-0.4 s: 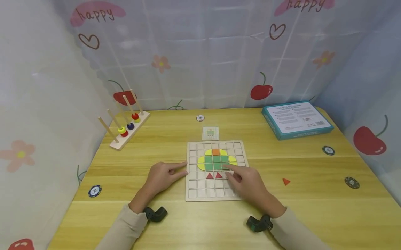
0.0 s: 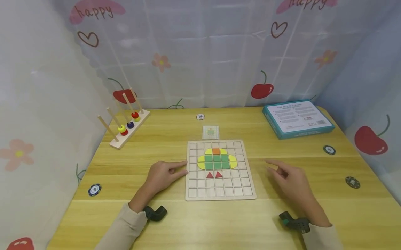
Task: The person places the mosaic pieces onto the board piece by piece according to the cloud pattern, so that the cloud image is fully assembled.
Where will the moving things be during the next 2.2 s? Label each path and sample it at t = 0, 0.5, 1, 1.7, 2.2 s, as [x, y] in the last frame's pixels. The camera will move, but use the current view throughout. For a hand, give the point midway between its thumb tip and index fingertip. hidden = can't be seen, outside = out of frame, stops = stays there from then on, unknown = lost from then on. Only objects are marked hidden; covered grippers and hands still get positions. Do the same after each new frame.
red triangular mosaic piece: [287, 181] [287, 181] [285, 180] [255, 177] hidden
right hand: [268, 167] [291, 180] [285, 178] [257, 177] unknown

